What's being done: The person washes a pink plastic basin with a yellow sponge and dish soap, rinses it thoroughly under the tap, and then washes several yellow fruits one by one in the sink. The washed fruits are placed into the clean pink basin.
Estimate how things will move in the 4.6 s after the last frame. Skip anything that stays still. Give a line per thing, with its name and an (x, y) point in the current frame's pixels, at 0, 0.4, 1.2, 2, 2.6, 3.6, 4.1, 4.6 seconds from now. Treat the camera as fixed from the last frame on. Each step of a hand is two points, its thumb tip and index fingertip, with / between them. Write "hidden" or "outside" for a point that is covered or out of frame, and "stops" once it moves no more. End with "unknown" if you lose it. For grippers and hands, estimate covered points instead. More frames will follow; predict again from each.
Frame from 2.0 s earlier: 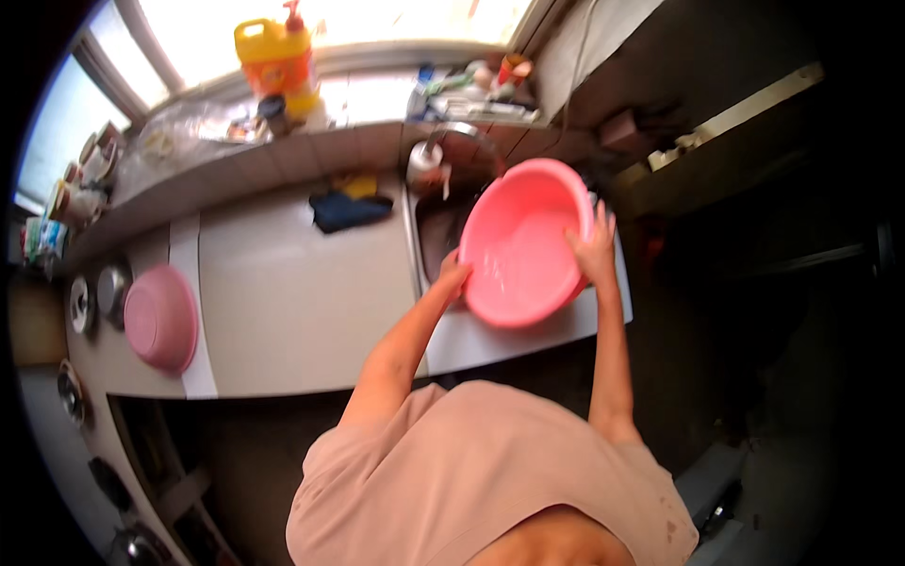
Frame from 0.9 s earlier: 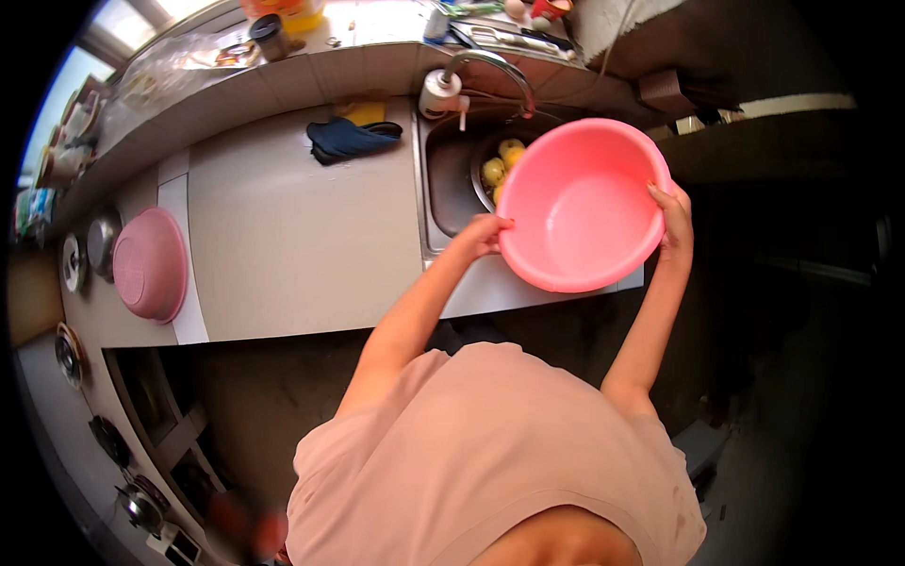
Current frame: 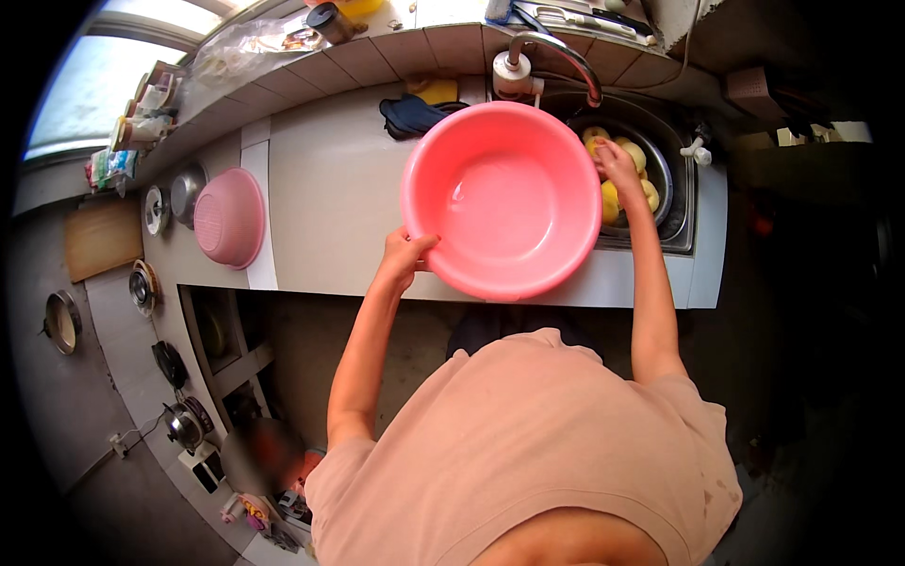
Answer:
pink plastic basin: (502, 201) (516, 212) (391, 219) (369, 218) (369, 218) (369, 218) (369, 218) (376, 221)
yellow and green sponge: (436, 91) (436, 91) (436, 91) (438, 96) (402, 78) outside outside (358, 208)
left hand: (436, 236)/(435, 230) (448, 235)/(449, 229) (323, 256)/(324, 245) (317, 188)/(302, 169) (397, 73)/(399, 67) outside outside (375, 213)/(355, 200)
right hand: (593, 145)/(594, 138) (526, 159)/(526, 104) (502, 110)/(499, 108) (446, 100)/(466, 93) (453, 90)/(451, 66) outside outside (436, 179)/(447, 150)

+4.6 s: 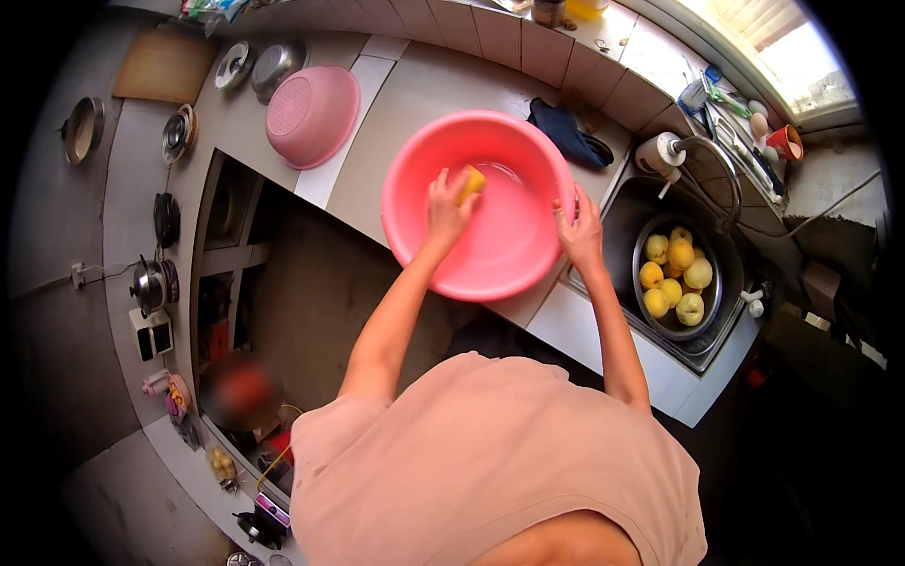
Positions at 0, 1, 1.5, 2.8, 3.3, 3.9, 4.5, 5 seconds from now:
pink plastic basin: (479, 207) (480, 205) (579, 269) (662, 290) (653, 289) (543, 264) (535, 259) (537, 260)
yellow and green sponge: (470, 184) (479, 172) (650, 315) (650, 315) (650, 315) (546, 261) (522, 229) (544, 221)
left hand: (473, 195)/(462, 171) (491, 184)/(486, 176) (607, 147)/(592, 157) (670, 160)/(675, 179) (643, 181)/(628, 167) (532, 279)/(558, 265) (527, 254)/(541, 229) (546, 241)/(556, 217)
right hand: (557, 204)/(578, 184) (553, 202)/(572, 179) (640, 301)/(646, 288) (693, 340)/(697, 333) (685, 343)/(690, 335) (604, 291)/(610, 281) (598, 287)/(610, 278) (601, 282)/(612, 276)

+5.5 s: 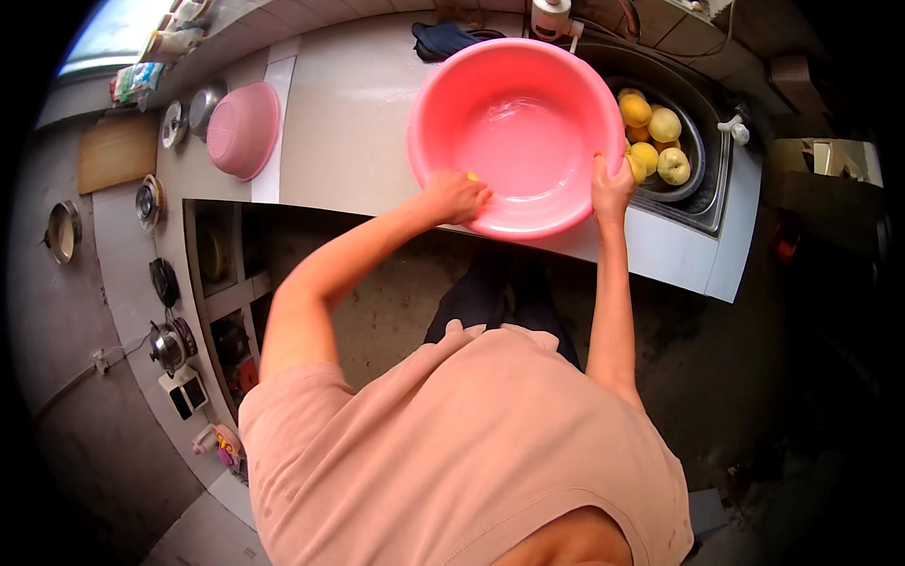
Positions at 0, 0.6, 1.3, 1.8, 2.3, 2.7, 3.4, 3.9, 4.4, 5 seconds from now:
pink plastic basin: (516, 139) (534, 158) (522, 174) (522, 177) (524, 168) (514, 169) (518, 170) (521, 190) (528, 178) (532, 182)
yellow and green sponge: (474, 181) (506, 197) (541, 216) (542, 226) (564, 194) (619, 153) (493, 71) (508, 90) (527, 76) (489, 105)
left hand: (491, 217)/(493, 208) (483, 168)/(481, 142) (534, 226)/(557, 205) (537, 233)/(559, 213) (547, 195)/(576, 180) (594, 149)/(635, 143) (504, 95)/(496, 61) (515, 102)/(511, 87) (538, 94)/(539, 82) (488, 125)/(506, 101)
right hand: (598, 153)/(604, 154) (620, 164)/(628, 152) (604, 187)/(611, 182) (604, 189)/(610, 184) (606, 184)/(612, 179) (600, 183)/(610, 179) (588, 200)/(598, 204) (602, 168)/(613, 156) (606, 172)/(617, 164) (615, 161)/(624, 150)

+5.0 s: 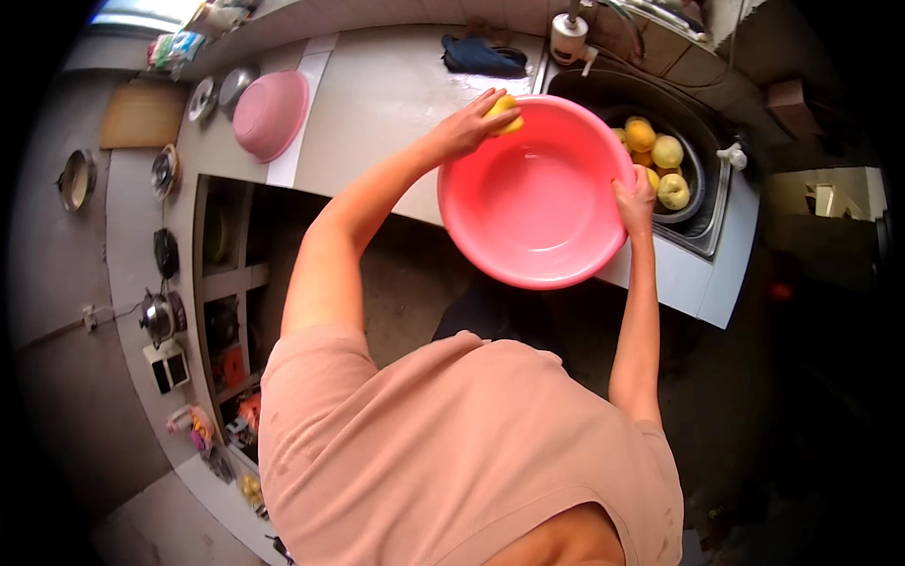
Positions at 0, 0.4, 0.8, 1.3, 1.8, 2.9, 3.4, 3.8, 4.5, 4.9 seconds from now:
pink plastic basin: (536, 191) (531, 189) (523, 184) (527, 180) (532, 185) (522, 177) (520, 180) (516, 177) (514, 164) (511, 172)
yellow and green sponge: (503, 113) (589, 246) (500, 163) (523, 153) (550, 159) (532, 237) (556, 227) (481, 169) (474, 154) (542, 226)
left hand: (500, 132)/(519, 111) (589, 263)/(584, 247) (508, 172)/(501, 150) (528, 171)/(533, 144) (533, 167)/(559, 166) (519, 245)/(541, 229) (545, 242)/(568, 224) (472, 193)/(495, 170) (479, 161)/(480, 138) (543, 234)/(557, 222)
right hand: (617, 178)/(626, 168) (612, 175)/(621, 160) (607, 173)/(614, 160) (611, 176)/(620, 158) (614, 183)/(621, 165) (606, 175)/(616, 160) (606, 177)/(615, 164) (601, 173)/(611, 165) (594, 170)/(606, 165) (586, 177)/(600, 164)

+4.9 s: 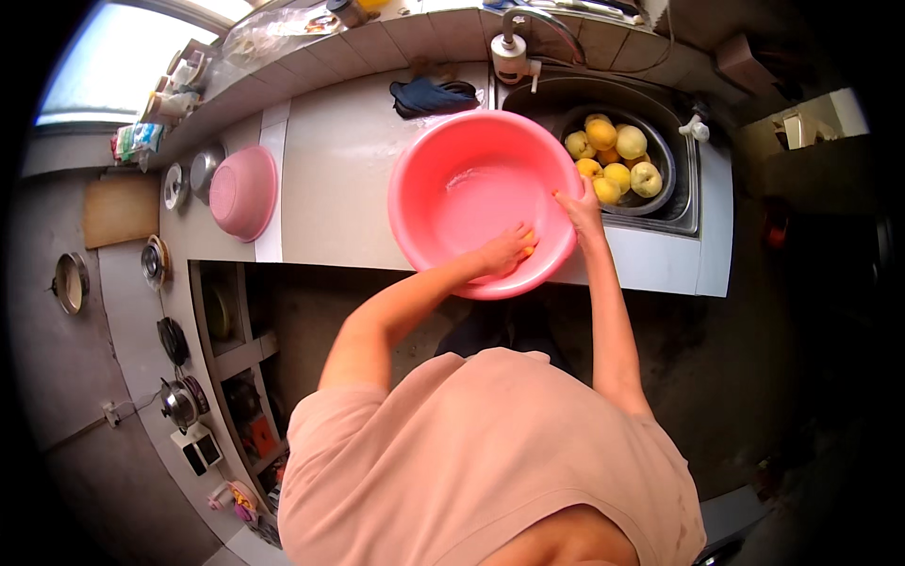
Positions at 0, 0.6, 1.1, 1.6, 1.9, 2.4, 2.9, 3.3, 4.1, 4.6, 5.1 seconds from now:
pink plastic basin: (485, 205) (633, 183) (636, 145) (610, 182) (610, 178) (647, 160) (622, 178) (615, 185) (642, 158) (632, 169) (624, 157)
yellow and green sponge: (526, 248) (517, 180) (556, 158) (521, 153) (517, 172) (651, 205) (672, 122) (653, 83) (666, 124) (648, 111) (660, 148)
left hand: (529, 256)/(540, 240) (515, 159)/(527, 169) (551, 138)/(568, 146) (532, 174)/(546, 162) (532, 183)/(537, 163) (628, 229)/(653, 197) (661, 152)/(674, 129) (649, 104)/(654, 72) (664, 161)/(659, 115) (652, 124)/(647, 54) (668, 190)/(683, 157)
right hand: (557, 192)/(568, 175) (693, 210)/(702, 197) (690, 220)/(698, 184) (690, 241)/(695, 222) (697, 201)/(678, 184) (723, 183)/(685, 157) (697, 187)/(661, 190) (658, 197)/(646, 183) (690, 203)/(689, 199) (681, 215)/(682, 206) (671, 195)/(671, 194)

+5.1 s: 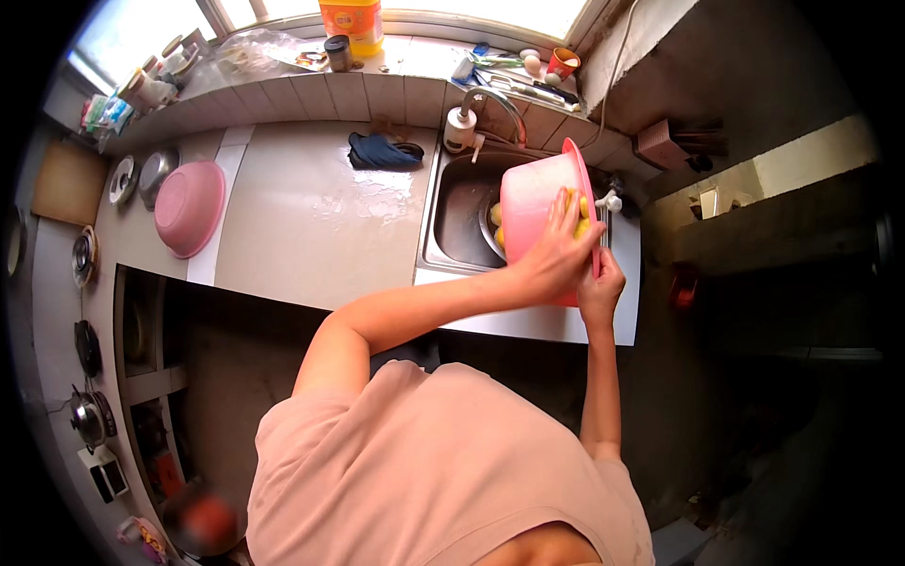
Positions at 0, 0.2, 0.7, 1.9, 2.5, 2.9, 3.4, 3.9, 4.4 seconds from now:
pink plastic basin: (549, 221) (544, 232) (552, 236) (573, 251) (604, 239) (601, 259) (584, 262) (582, 234) (571, 232)
yellow and green sponge: (580, 214) (542, 150) (566, 157) (571, 172) (535, 225) (588, 246) (594, 181) (539, 163) (501, 206)
left hand: (583, 247)/(599, 220) (550, 166)/(543, 159) (577, 171)/(574, 137) (568, 181)/(569, 178) (537, 219)/(527, 191) (589, 238)/(597, 212) (586, 193)/(593, 172) (549, 176)/(552, 160) (504, 192)/(511, 193)
right hand: (586, 252)/(586, 251) (588, 273)/(586, 268) (589, 279)/(589, 280) (624, 281)/(617, 283) (653, 290)/(649, 278) (650, 291)/(647, 277) (642, 279)/(638, 267) (649, 258)/(643, 249) (619, 237)/(616, 229)

